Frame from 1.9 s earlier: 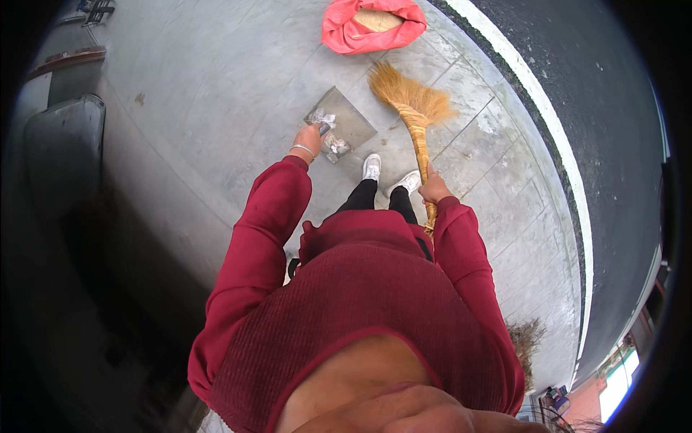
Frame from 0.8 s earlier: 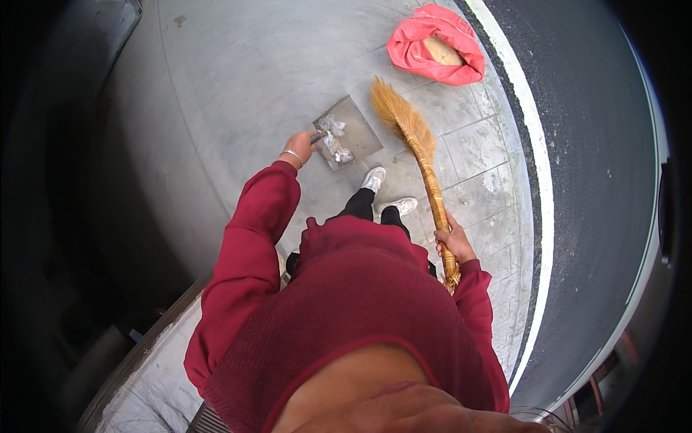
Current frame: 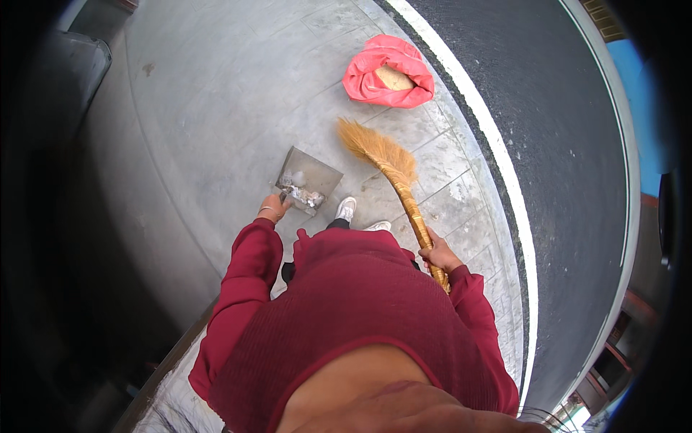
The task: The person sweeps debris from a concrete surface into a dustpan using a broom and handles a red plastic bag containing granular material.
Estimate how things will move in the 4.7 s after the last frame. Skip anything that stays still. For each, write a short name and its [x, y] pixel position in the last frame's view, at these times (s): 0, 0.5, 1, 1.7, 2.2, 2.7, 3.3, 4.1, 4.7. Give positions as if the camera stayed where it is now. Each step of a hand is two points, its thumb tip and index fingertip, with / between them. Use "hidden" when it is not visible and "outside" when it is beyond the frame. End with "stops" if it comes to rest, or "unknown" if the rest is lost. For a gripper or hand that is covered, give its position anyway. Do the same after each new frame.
straw broom: [402, 189] [438, 174] [447, 153] [452, 110] [464, 123] [498, 162] [468, 111] [449, 78] [491, 109]
left hand: [290, 201]/[284, 199] [308, 181]/[302, 171] [297, 195]/[294, 188] [295, 197]/[293, 190] [290, 202]/[287, 194] [336, 186]/[333, 184] [348, 194]/[345, 187] [328, 220]/[324, 213] [332, 201]/[329, 196]
right hand: [421, 253]/[427, 228] [449, 262]/[461, 233] [449, 228]/[463, 205] [444, 151]/[450, 140] [458, 157]/[459, 148] [500, 220]/[503, 203] [489, 183]/[491, 156] [451, 116]/[454, 105] [488, 166]/[496, 148]

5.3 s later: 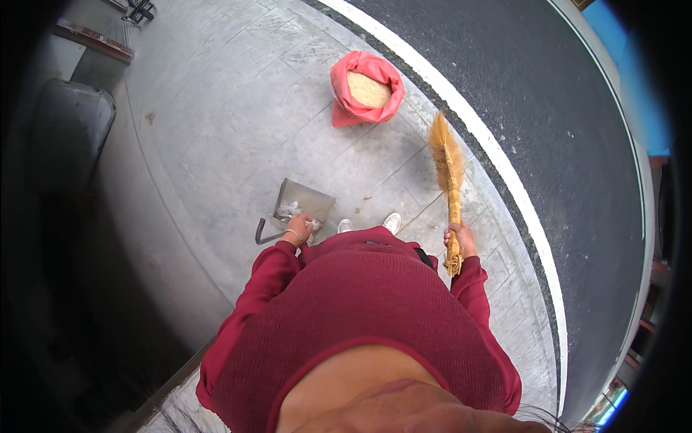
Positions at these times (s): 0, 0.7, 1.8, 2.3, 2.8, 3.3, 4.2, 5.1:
straw broom: [453, 189] [435, 209] [435, 209] [449, 197] [408, 168] [399, 170] [424, 184] [430, 177]
left hand: [311, 225]/[308, 221] [309, 233]/[306, 229] [307, 236]/[305, 235] [308, 237]/[307, 237] [310, 232]/[309, 232] [308, 238]/[306, 238] [311, 234]/[310, 234] [341, 213]/[340, 207]
right hand: [450, 224]/[451, 218] [429, 234]/[428, 238] [428, 236]/[427, 238] [447, 244]/[448, 237] [424, 235]/[426, 215] [415, 229]/[419, 207] [443, 260]/[449, 235] [439, 197]/[437, 202]

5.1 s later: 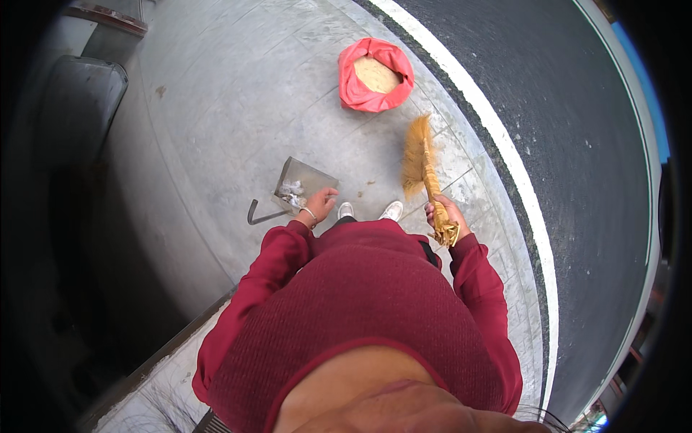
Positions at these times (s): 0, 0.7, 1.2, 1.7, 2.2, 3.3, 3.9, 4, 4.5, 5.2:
straw broom: [429, 175] [331, 107] [335, 98] [344, 100] stops
red sack of grain: [375, 75] [375, 75] [373, 67] [375, 61] stops
left hand: [334, 202]/[335, 194] [323, 134]/[316, 126] [302, 125]/[296, 131] [309, 102]/[300, 110] [309, 97]/[299, 103] [305, 95]/[297, 102] [305, 93]/[296, 100] [305, 93]/[296, 100] [307, 91]/[297, 99] [313, 86]/[302, 93]
right hand: [436, 197]/[433, 202] [348, 134]/[341, 143] [391, 86]/[389, 86] [386, 81]/[386, 85] [381, 73]/[377, 72] [398, 68]/[404, 64] [374, 87]/[373, 78] [378, 86]/[378, 76] [384, 77]/[394, 79] [372, 70]/[372, 65]

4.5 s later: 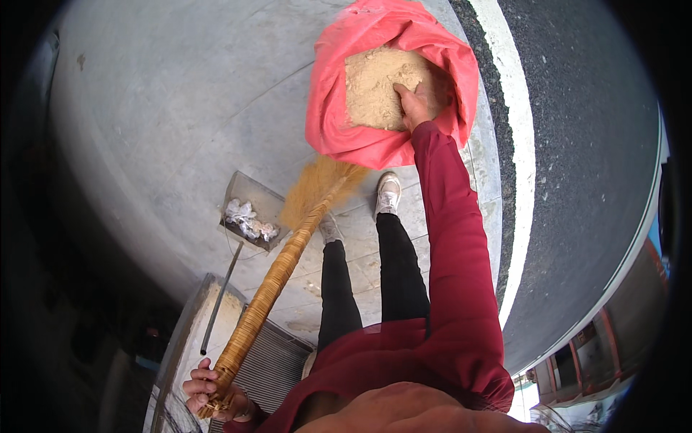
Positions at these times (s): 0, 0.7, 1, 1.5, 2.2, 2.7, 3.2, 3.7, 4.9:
straw broom: [293, 250] [296, 248] [295, 250] [291, 255] [291, 262] [288, 270] [281, 286] [274, 290] [434, 330]
red sack of grain: [393, 84] [393, 84] [393, 84] [393, 84] [393, 84] [392, 89] [386, 90] [382, 87] [375, 76]
left hand: [219, 412]/[206, 392] [225, 417]/[210, 398] [222, 413]/[208, 396] [222, 413]/[206, 395] [226, 414]/[209, 395] [227, 415]/[212, 397] [230, 414]/[215, 394] [234, 412]/[219, 394] [302, 368]/[292, 362]
right hand: [397, 86]/[414, 82] [378, 68]/[379, 54] [396, 69]/[401, 56] [388, 107]/[397, 87] [400, 126]/[396, 107] [453, 158]/[459, 141] [371, 144]/[368, 124] [330, 160]/[330, 152] [428, 345]/[432, 335]

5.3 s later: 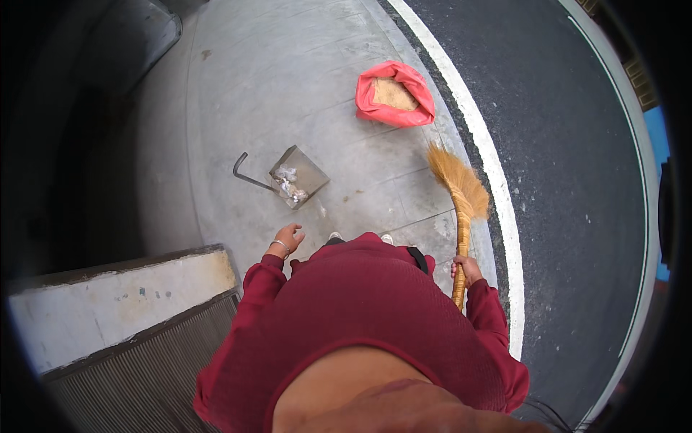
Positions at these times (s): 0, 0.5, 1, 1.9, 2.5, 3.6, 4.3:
straw broom: [464, 219] [446, 178] [384, 122] [389, 124] [392, 126] [377, 155] [442, 220]
left hand: [303, 235]/[299, 227] [287, 249]/[285, 243] [277, 265]/[276, 261] [276, 253]/[276, 248] [278, 256]/[277, 251] [277, 248]/[276, 243] [286, 242]/[286, 237]
right hand: [452, 262]/[453, 263] [441, 258]/[448, 254] [399, 176]/[406, 171] [419, 193]/[425, 186] [421, 198]/[430, 189] [400, 220]/[408, 214] [423, 270]/[424, 271]

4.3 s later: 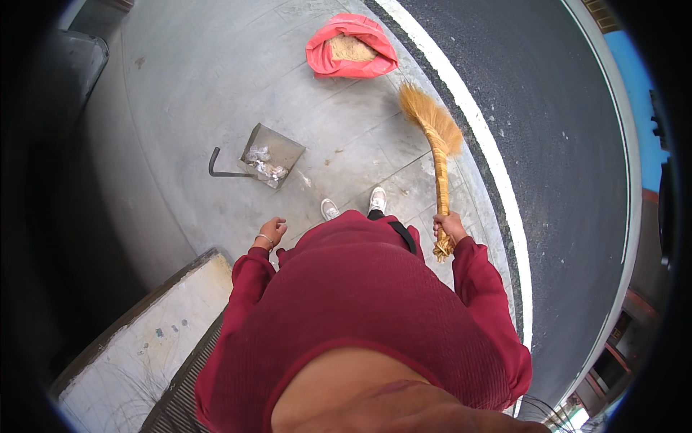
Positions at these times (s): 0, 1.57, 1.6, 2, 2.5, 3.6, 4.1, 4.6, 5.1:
straw broom: [440, 162] [393, 126] [390, 125] [329, 135] [359, 153] [277, 131] [290, 98] [269, 43] [285, 38]
left hand: [286, 227]/[283, 222] [281, 247]/[282, 243] [277, 248]/[277, 243] [242, 254]/[242, 249] [235, 210]/[229, 199] [242, 233]/[233, 223] [236, 186]/[216, 176] [236, 170]/[218, 161] [234, 176]/[216, 166]
right hand: [434, 216]/[436, 216] [391, 171]/[396, 160] [385, 165]/[390, 156] [324, 174]/[330, 163] [359, 184]/[358, 188] [299, 147]/[304, 151] [305, 120]/[308, 122] [298, 56]/[298, 60] [293, 68]/[296, 69]

